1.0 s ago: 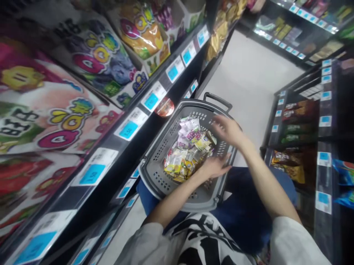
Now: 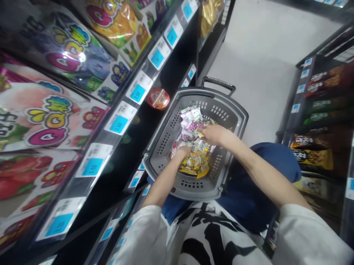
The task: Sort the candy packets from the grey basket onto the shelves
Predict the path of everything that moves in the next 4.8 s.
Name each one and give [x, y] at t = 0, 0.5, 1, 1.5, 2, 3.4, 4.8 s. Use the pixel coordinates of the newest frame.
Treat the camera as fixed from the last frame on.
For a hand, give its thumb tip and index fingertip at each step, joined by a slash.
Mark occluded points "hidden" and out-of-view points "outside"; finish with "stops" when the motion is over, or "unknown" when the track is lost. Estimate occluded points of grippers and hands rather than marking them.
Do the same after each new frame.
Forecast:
yellow pineapple QQ candy packet: hidden hidden hidden [196, 148] [186, 149] [207, 113] [206, 116]
left hand: [193, 155]/[191, 152] [190, 156]/[189, 153] [189, 153]/[187, 149] [189, 146]/[193, 144] [191, 139]/[192, 132] [206, 133]/[205, 133] [204, 135]/[203, 132]
right hand: [202, 138]/[200, 132] [199, 139]/[198, 133] [200, 141]/[199, 135] [206, 142]/[196, 131] [195, 149]/[199, 141] [206, 97]/[210, 95] [205, 101]/[209, 97]

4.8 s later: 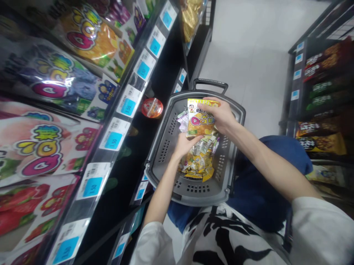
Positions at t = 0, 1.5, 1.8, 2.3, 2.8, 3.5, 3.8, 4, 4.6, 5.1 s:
yellow pineapple QQ candy packet: [201, 118] [199, 115] [199, 115] [199, 114] [198, 116] [199, 115] [194, 112] [189, 111] [194, 111] [196, 111]
left hand: [202, 137]/[201, 135] [197, 140]/[204, 136] [197, 140]/[204, 137] [197, 141]/[203, 137] [198, 142]/[205, 139] [196, 139]/[202, 135] [191, 132]/[189, 124] [183, 126]/[182, 118] [193, 128]/[183, 126] [194, 130]/[182, 126]
right hand: [197, 104]/[201, 99] [197, 100]/[198, 102] [197, 100]/[199, 103] [197, 100]/[198, 101] [193, 110]/[198, 101] [195, 104]/[199, 101] [207, 88]/[202, 98] [200, 98]/[203, 97] [201, 96]/[206, 96] [194, 106]/[196, 103]

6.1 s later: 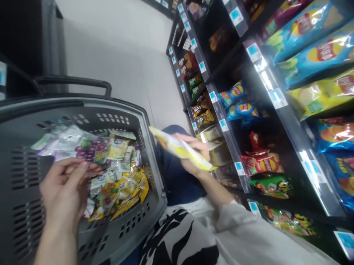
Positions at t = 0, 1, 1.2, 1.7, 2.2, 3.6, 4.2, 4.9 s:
yellow pineapple QQ candy packet: [181, 149] [20, 136] outside [4, 147] hidden hidden hidden hidden
left hand: [95, 164]/[83, 161] [28, 171]/[62, 155] outside/[23, 151] [38, 168]/[20, 150] outside [33, 171]/[33, 152] [43, 170]/[44, 151] [37, 167]/[42, 155]

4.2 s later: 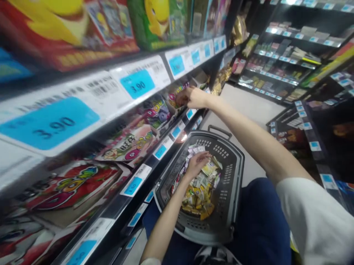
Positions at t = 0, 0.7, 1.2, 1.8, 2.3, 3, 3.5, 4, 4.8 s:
pale yellow candy packet with blue logo: hidden [210, 168] [210, 168] [210, 161] [204, 161] [207, 150] [192, 154] [188, 165] [188, 164]
left hand: [209, 159]/[209, 153] [205, 157]/[205, 154] [202, 157]/[202, 155] [202, 160]/[202, 154] [210, 169]/[206, 158] [207, 160]/[203, 152] [185, 146]/[183, 145] stops
right hand: [185, 104]/[176, 103] [195, 107]/[187, 102] [221, 166]/[218, 166] [216, 159]/[211, 159] [207, 149]/[207, 148] [209, 139]/[210, 140] [200, 157]/[202, 154] [190, 176]/[191, 171] [189, 177]/[191, 173]

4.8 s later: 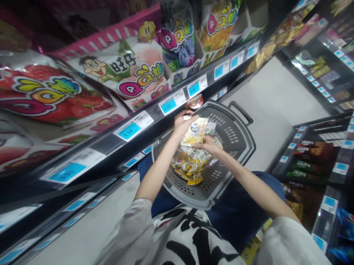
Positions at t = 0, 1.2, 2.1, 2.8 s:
pale yellow candy packet with blue logo: [195, 132] [180, 141] [201, 126] [219, 129]
left hand: [199, 116]/[194, 114] [183, 106]/[195, 111] [199, 117]/[194, 114] [214, 128]/[211, 123]
right hand: [191, 146]/[193, 144] [189, 157]/[184, 159] [196, 139]/[200, 131] [200, 133]/[215, 120]

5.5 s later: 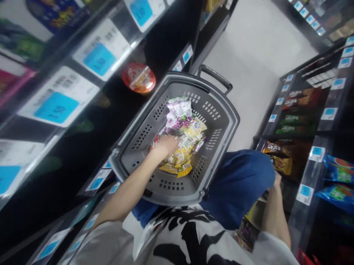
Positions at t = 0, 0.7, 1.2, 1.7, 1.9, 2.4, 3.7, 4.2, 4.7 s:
purple grape QQ candy packet: hidden hidden hidden [186, 135] [171, 125] [178, 114] [198, 106] [199, 107] [201, 109]
left hand: [179, 146]/[178, 140] [191, 158]/[196, 157] [197, 152]/[195, 150] [186, 123]/[177, 129] [159, 111]/[154, 121] [154, 102]/[153, 109] [191, 126]/[188, 135] [195, 132]/[191, 139] [196, 133]/[190, 141]
right hand: [270, 162]/[269, 160] [184, 129]/[181, 121] [199, 126]/[190, 122] [203, 125]/[195, 119] [189, 121]/[189, 121] [190, 97]/[194, 98] [207, 78]/[209, 89] [210, 74]/[215, 92] [210, 76]/[218, 92]

